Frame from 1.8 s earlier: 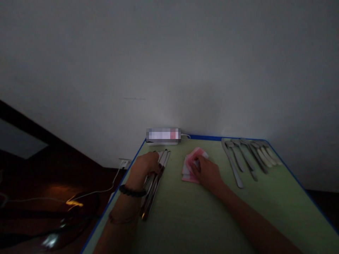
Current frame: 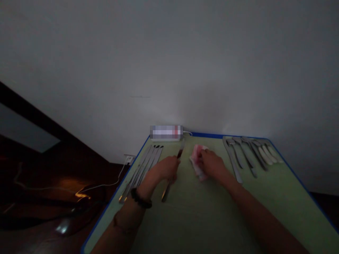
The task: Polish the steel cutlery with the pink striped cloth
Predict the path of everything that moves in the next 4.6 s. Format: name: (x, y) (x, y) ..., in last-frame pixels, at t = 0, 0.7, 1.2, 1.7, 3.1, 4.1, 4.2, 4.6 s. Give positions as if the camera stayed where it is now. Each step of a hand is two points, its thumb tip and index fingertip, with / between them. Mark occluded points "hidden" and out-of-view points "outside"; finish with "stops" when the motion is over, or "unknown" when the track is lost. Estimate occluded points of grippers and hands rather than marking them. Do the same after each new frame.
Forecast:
pink striped cloth: (198, 161) (209, 148) (209, 162) (205, 164) (206, 156) (208, 165) (208, 165) (205, 165)
steel table knife: hidden (196, 162) (189, 159) (192, 165) (200, 170) (191, 156) stops
right hand: (199, 160)/(200, 157) (207, 154)/(210, 149) (214, 154)/(214, 153) (207, 159)/(203, 155) (214, 158)/(212, 158) (218, 167)/(214, 168) (216, 169)/(213, 168) (210, 155)/(207, 154)

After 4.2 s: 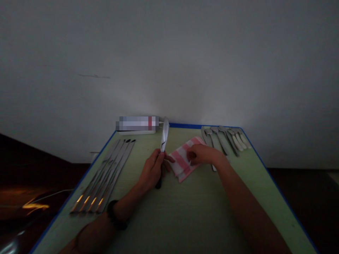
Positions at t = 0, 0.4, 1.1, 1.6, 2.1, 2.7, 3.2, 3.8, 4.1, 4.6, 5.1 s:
pink striped cloth: (184, 159) (181, 159) (183, 160) (185, 148) (182, 141) (183, 138) (167, 145) (188, 134) (188, 133) (185, 133) (183, 132)
steel table knife: (163, 152) (161, 150) (167, 154) (169, 146) (174, 148) (178, 157) (168, 149) (179, 157) (180, 149) stops
left hand: (166, 154)/(168, 158) (164, 153)/(165, 156) (169, 156)/(173, 158) (166, 154)/(173, 151) (173, 157)/(173, 165) (177, 163)/(177, 168) (172, 160)/(172, 166) (174, 169)/(175, 159) (171, 156)/(168, 156) (170, 155)/(170, 156) (171, 157)/(171, 154)
right hand: (193, 161)/(189, 161) (186, 148)/(184, 147) (191, 147)/(184, 140) (186, 137)/(186, 140) (185, 137)/(180, 136) (192, 133)/(182, 137) (174, 141)/(173, 154) (196, 131)/(189, 132) (195, 130)/(190, 130) (196, 130)/(189, 128) (192, 131)/(189, 130)

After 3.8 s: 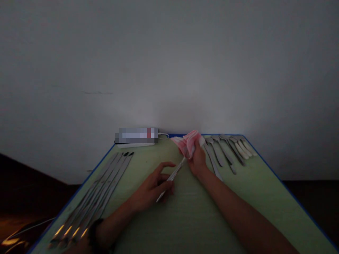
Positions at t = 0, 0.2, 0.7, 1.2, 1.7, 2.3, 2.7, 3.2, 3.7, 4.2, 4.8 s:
pink striped cloth: (188, 143) (188, 142) (184, 142) (183, 141) (184, 140) (187, 144) (170, 154) (177, 151) (182, 148) (185, 143) (184, 141)
steel table knife: (179, 168) (180, 159) (178, 158) (178, 159) (177, 159) (181, 164) (175, 158) (181, 166) (176, 166) (179, 162) (177, 160)
left hand: (174, 182)/(175, 171) (170, 167)/(168, 168) (169, 166)/(169, 167) (170, 168)/(171, 166) (169, 168)/(171, 165) (173, 173)/(175, 172) (173, 172)/(174, 173) (175, 177)/(179, 172) (171, 174)/(175, 170) (173, 173)/(174, 163) (171, 172)/(173, 164)
right hand: (196, 139)/(189, 141) (194, 138)/(190, 139) (196, 138)/(189, 137) (192, 140)/(189, 139) (197, 139)/(192, 138) (200, 137)/(190, 138) (180, 148)/(177, 161) unknown

